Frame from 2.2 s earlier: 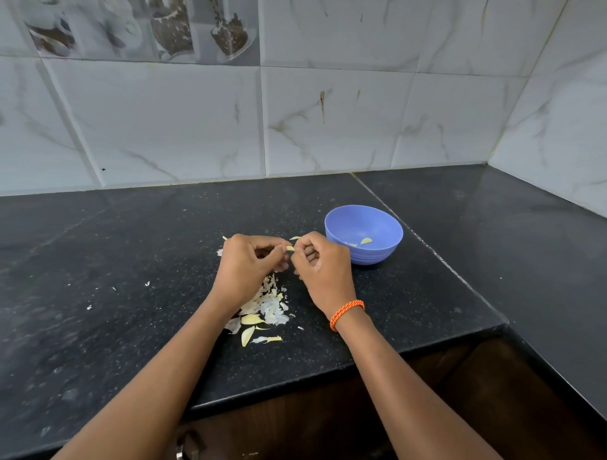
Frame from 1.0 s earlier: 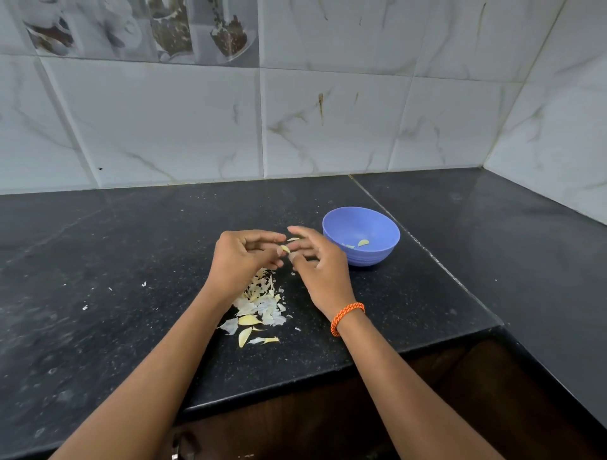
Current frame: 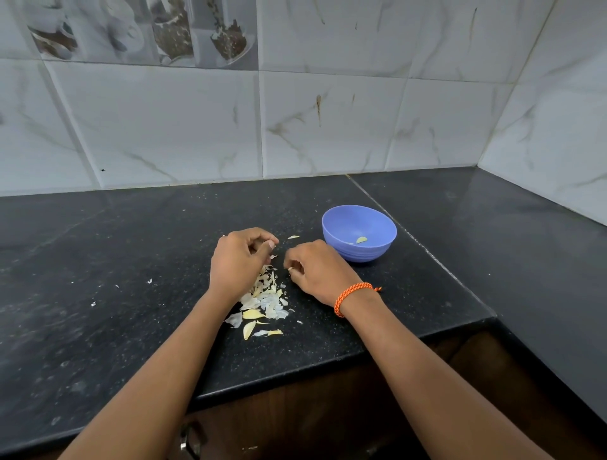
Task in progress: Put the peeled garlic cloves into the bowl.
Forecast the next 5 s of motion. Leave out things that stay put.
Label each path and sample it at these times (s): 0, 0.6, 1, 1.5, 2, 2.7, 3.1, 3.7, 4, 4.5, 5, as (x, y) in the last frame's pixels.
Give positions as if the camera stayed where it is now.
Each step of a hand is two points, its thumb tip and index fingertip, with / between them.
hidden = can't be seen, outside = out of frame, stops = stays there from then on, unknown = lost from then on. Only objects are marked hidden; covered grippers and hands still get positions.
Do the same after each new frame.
small garlic clove: hidden hidden (292, 268) hidden hidden (289, 246) (288, 247) (289, 244) (288, 244) (291, 249) (291, 252)
left hand: (271, 239)/(277, 241) (274, 247)/(280, 249) (275, 249)/(280, 252) (266, 243)/(274, 229) (275, 254)/(285, 249) (288, 249)/(291, 244) (287, 249)/(290, 246) (282, 244)/(287, 241) (290, 246)/(288, 244) (287, 251)/(291, 251) (284, 253)/(290, 250)
right hand: (292, 268)/(287, 268) (290, 265)/(289, 265) (293, 267)/(293, 265) (295, 266)/(285, 269) (291, 257)/(286, 259) (298, 246)/(291, 240) (294, 246)/(289, 246) (301, 243)/(294, 240) (296, 243)/(295, 246) (295, 247)/(296, 253) (289, 248)/(299, 259)

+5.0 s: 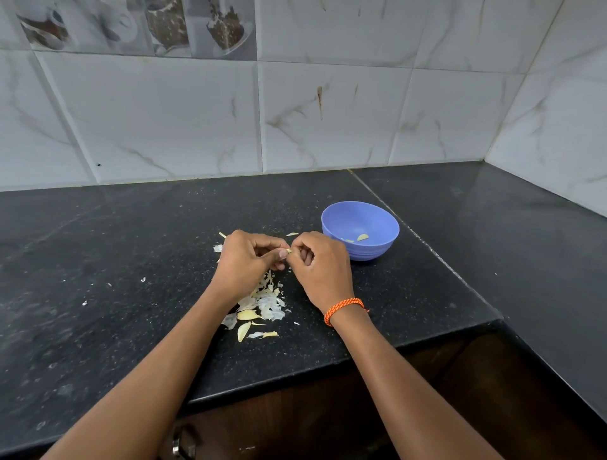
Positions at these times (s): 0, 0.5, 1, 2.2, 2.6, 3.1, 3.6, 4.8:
left hand: (282, 251)/(287, 249) (280, 247)/(285, 238) (282, 245)/(276, 241) (269, 233)/(275, 234) (287, 246)/(285, 246) (286, 249)/(280, 247) (284, 244)/(287, 242) (283, 244)/(283, 244)
right hand: (286, 247)/(297, 257) (305, 244)/(291, 247) (291, 245)/(284, 240) (295, 247)/(292, 236) (298, 243)/(292, 243) (296, 246)/(291, 246) (294, 247)/(294, 253) (287, 246)/(291, 233)

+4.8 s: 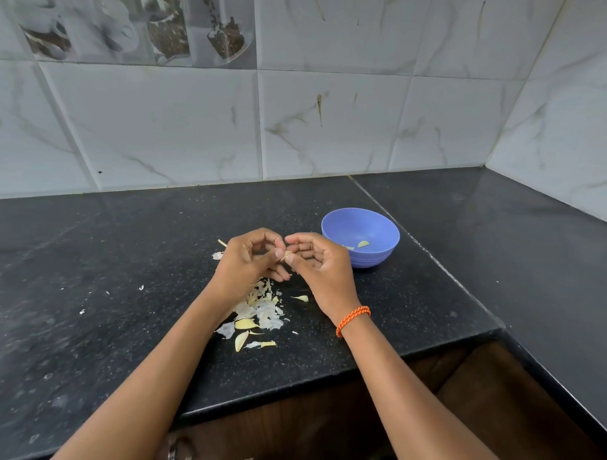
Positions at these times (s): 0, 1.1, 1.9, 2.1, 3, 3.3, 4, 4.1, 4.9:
right hand: (285, 254)/(289, 241) (297, 251)/(297, 241) (293, 253)/(293, 256) (292, 254)/(294, 258) (296, 249)/(291, 247) (291, 252)/(295, 257) (292, 251)/(300, 257) (295, 251)/(299, 255) (298, 257)/(287, 242)

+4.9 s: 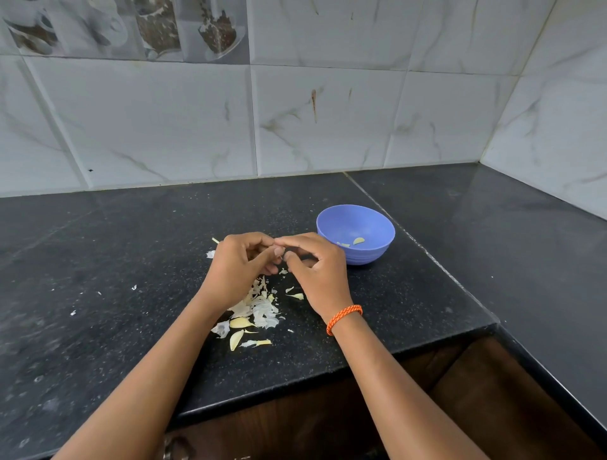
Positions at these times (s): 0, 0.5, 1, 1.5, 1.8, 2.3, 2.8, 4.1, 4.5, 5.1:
thin garlic clove: (297, 296) (297, 296) (297, 296) (297, 296) (289, 292) (284, 259) (285, 252) (287, 252) stops
left hand: (277, 247)/(281, 252) (276, 250)/(278, 253) (270, 246)/(272, 245) (278, 259)/(278, 261) (276, 265)/(277, 255) (281, 259)/(285, 258) (282, 253)/(282, 253) (282, 252)/(284, 257) (273, 251)/(287, 257) (286, 254)/(287, 258)
right hand: (293, 254)/(281, 239) (282, 248)/(283, 245) (296, 244)/(292, 237) (356, 231)/(342, 240) (292, 290)/(294, 293) (288, 259)/(292, 259) (291, 252)/(290, 249) (294, 249)/(289, 241) (300, 247)/(294, 244) (297, 251)/(297, 244)

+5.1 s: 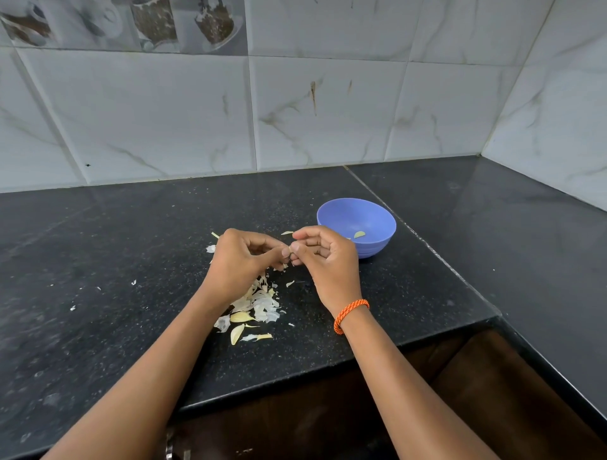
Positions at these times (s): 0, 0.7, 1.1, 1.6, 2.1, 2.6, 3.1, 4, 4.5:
thin garlic clove: (290, 248) (291, 250) (290, 246) (284, 247) (288, 249) (288, 246) (284, 247) (276, 245) (284, 241)
left hand: (286, 248)/(287, 252) (284, 257)/(273, 257) (281, 250)/(286, 246) (282, 248)/(279, 249) (282, 252)/(282, 251) (284, 250)/(286, 247) (272, 234)/(279, 243) (274, 247)/(282, 240) (282, 249)/(283, 238)
right hand: (297, 245)/(297, 238) (297, 248)/(290, 242) (297, 250)/(294, 235) (293, 248)/(288, 252) (290, 249)/(294, 256) (293, 246)/(293, 253) (286, 246)/(287, 260) (284, 245)/(279, 238) (282, 247)/(281, 235)

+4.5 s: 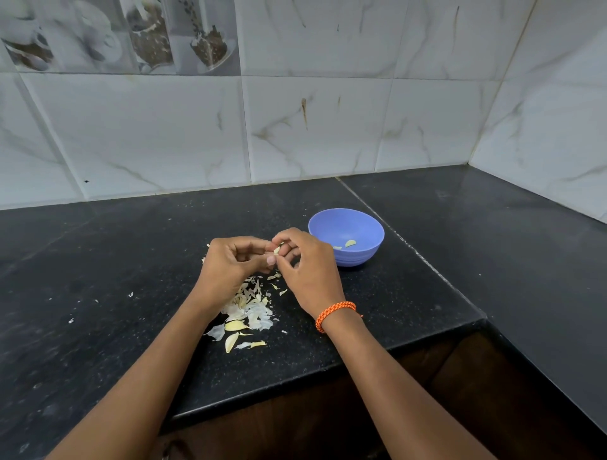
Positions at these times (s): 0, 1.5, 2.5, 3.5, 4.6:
left hand: (274, 258)/(276, 248) (234, 235)/(236, 230) (248, 247)/(254, 247) (219, 232)/(229, 232) (227, 238)/(237, 239)
right hand: (275, 256)/(273, 245) (284, 237)/(277, 237) (262, 261)/(259, 255) (225, 294)/(219, 290) (232, 277)/(227, 277)

